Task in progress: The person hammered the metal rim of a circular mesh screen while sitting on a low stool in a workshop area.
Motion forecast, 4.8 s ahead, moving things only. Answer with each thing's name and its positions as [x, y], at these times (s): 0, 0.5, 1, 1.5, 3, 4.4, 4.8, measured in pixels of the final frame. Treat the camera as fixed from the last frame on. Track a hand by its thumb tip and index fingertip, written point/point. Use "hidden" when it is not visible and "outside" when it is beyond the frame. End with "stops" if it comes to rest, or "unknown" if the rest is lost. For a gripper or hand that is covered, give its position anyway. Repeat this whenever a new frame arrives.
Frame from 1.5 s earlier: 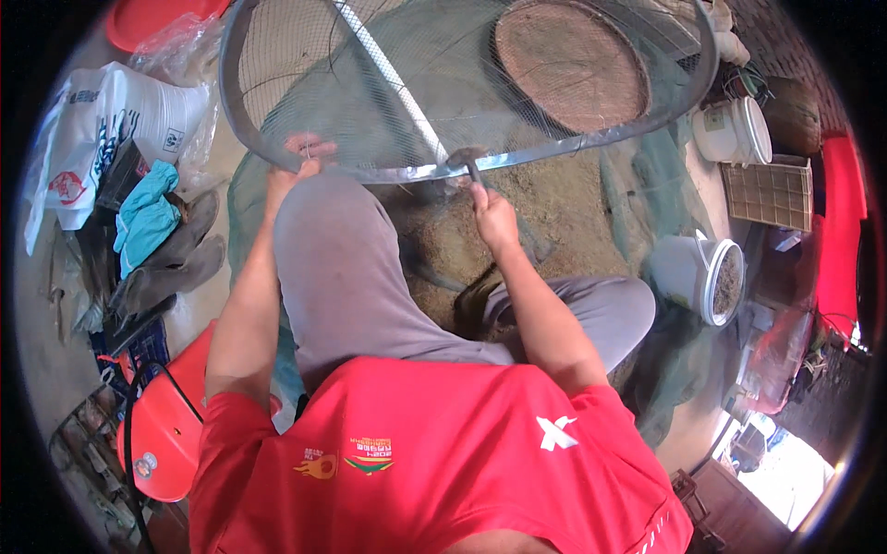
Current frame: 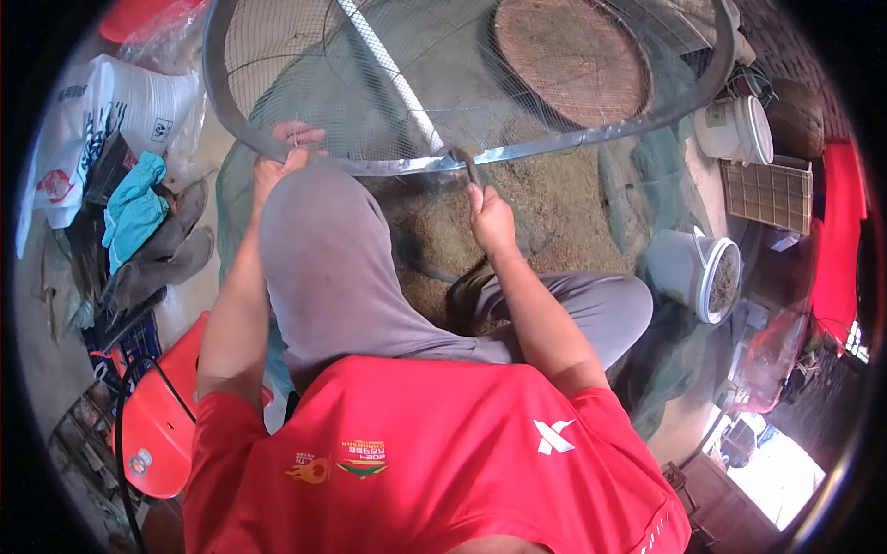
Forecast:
round wire mesh screen with metal rim: [464, 58] [438, 58] [430, 58] [436, 59] [439, 61] [475, 64] [464, 65]
hammer with dark handle: [468, 165] [454, 171] [496, 132] [505, 131] [465, 166] [475, 140] [467, 164]
left hand: [302, 146]/[305, 127] [323, 145]/[321, 128] [294, 151]/[294, 131] [295, 153]/[296, 133] [334, 150]/[333, 134] [309, 134]/[313, 119] [299, 139]/[303, 122]
right hand: [471, 186]/[482, 200] [454, 196]/[464, 208] [487, 168]/[486, 183] [493, 163]/[493, 178] [466, 188]/[473, 199] [481, 169]/[487, 185] [469, 188]/[481, 201]

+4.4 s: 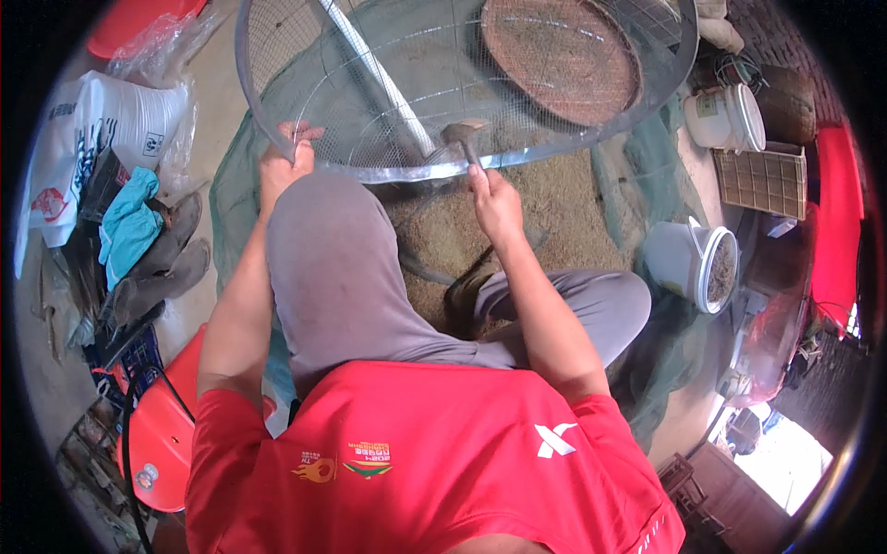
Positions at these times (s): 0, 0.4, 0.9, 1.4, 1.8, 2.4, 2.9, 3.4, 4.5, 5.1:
round wire mesh screen with metal rim: [464, 66] [454, 68] [421, 69] [414, 72] [437, 68] [479, 72] [444, 80] [476, 72] [464, 71] [466, 70]
hammer with dark handle: [467, 143] [460, 168] [497, 138] [492, 133] [462, 158] [460, 149] [533, 121] [528, 142] [527, 134] [484, 156]
left hand: [300, 143]/[304, 128] [291, 148]/[294, 132] [274, 149]/[276, 135] [268, 149]/[269, 133] [267, 131]/[267, 109] [303, 78]/[299, 60] [292, 84]/[289, 72] [315, 47]/[320, 33] [286, 42]/[289, 25] [278, 34]/[279, 19]
right hand: [475, 173]/[481, 188] [463, 191]/[476, 204] [487, 171]/[490, 182] [489, 169]/[486, 186] [469, 186]/[475, 201] [459, 176]/[464, 190] [506, 160]/[509, 159] [508, 174]/[502, 188] [502, 168]/[500, 172] [482, 179]/[486, 189]

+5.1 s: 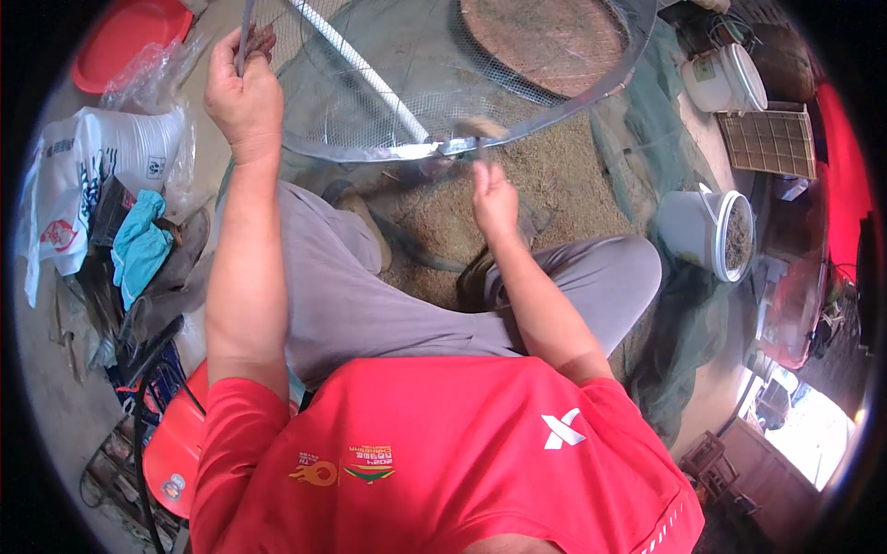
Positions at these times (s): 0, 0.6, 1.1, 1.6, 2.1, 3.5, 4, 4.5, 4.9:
round wire mesh screen with metal rim: [443, 53] [446, 55] [439, 50] [460, 57] [452, 51] [433, 53] [421, 64] [405, 65] [397, 59]
hammer with dark handle: [480, 138] [464, 141] [467, 145] [511, 113] [503, 102] [503, 108] [455, 156] [463, 157] [469, 153]
left hand: [257, 45]/[256, 31] [263, 42]/[260, 23] [292, 81]/[292, 63] [286, 51]/[293, 25] [277, 50]/[279, 26] [248, 55]/[244, 32] [250, 55]/[241, 29] [286, 62]/[266, 9] [319, 81]/[288, 48]
right hand: [480, 161]/[485, 171] [467, 165]/[479, 179] [464, 167]/[476, 180] [496, 149]/[494, 158] [491, 143]/[490, 155] [494, 146]/[490, 157] [457, 175]/[471, 185] [460, 178]/[469, 187] [465, 177]/[467, 190]

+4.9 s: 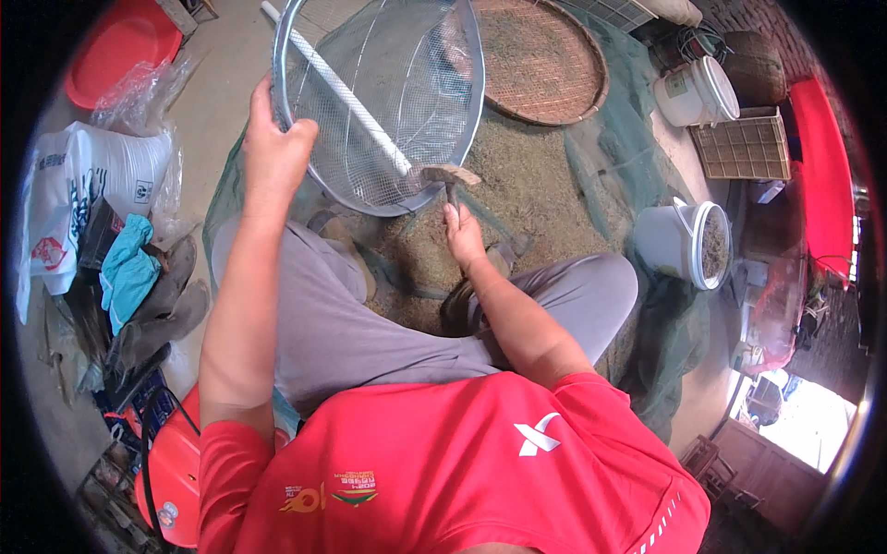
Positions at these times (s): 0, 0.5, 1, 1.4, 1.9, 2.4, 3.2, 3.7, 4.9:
round wire mesh screen with metal rim: [381, 94] [418, 101] [416, 91] [425, 89] [419, 91] [418, 89] [444, 83] [414, 87] [429, 81]
hammer with dark handle: [449, 183] [472, 162] [457, 150] [455, 159] [458, 152] [446, 165] [483, 137] [493, 128] [449, 166]
left hand: [307, 116]/[278, 80] [285, 98]/[279, 38] [274, 110]/[272, 44] [274, 111]/[271, 46] [271, 106]/[267, 45] [278, 95]/[274, 39] [269, 107]/[278, 83] [261, 119]/[266, 98] [276, 121]/[281, 98]
right hand: [445, 206]/[447, 219] [467, 193]/[469, 208] [458, 183]/[462, 200] [460, 181]/[465, 200] [463, 178]/[463, 195] [449, 188]/[461, 202] [473, 174]/[470, 187] [480, 166]/[472, 186] [452, 187]/[461, 201]

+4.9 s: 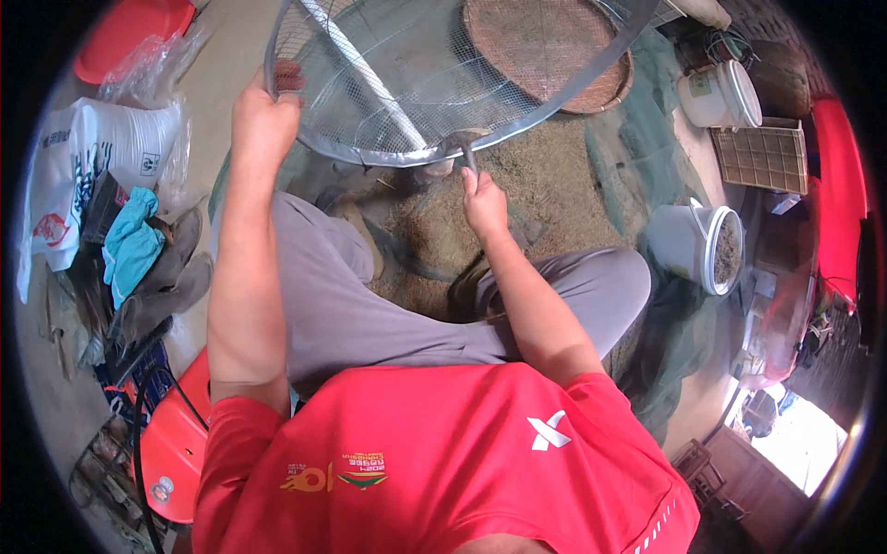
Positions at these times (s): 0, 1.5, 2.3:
round wire mesh screen with metal rim: [450, 58] [466, 61] [491, 62]
hammer with dark handle: [466, 147] [515, 119] [481, 131]
left hand: [287, 93]/[293, 69] [296, 87]/[300, 52] [312, 83]/[316, 47]
right hand: [467, 168]/[476, 182] [495, 149]/[487, 161] [478, 157]/[482, 174]

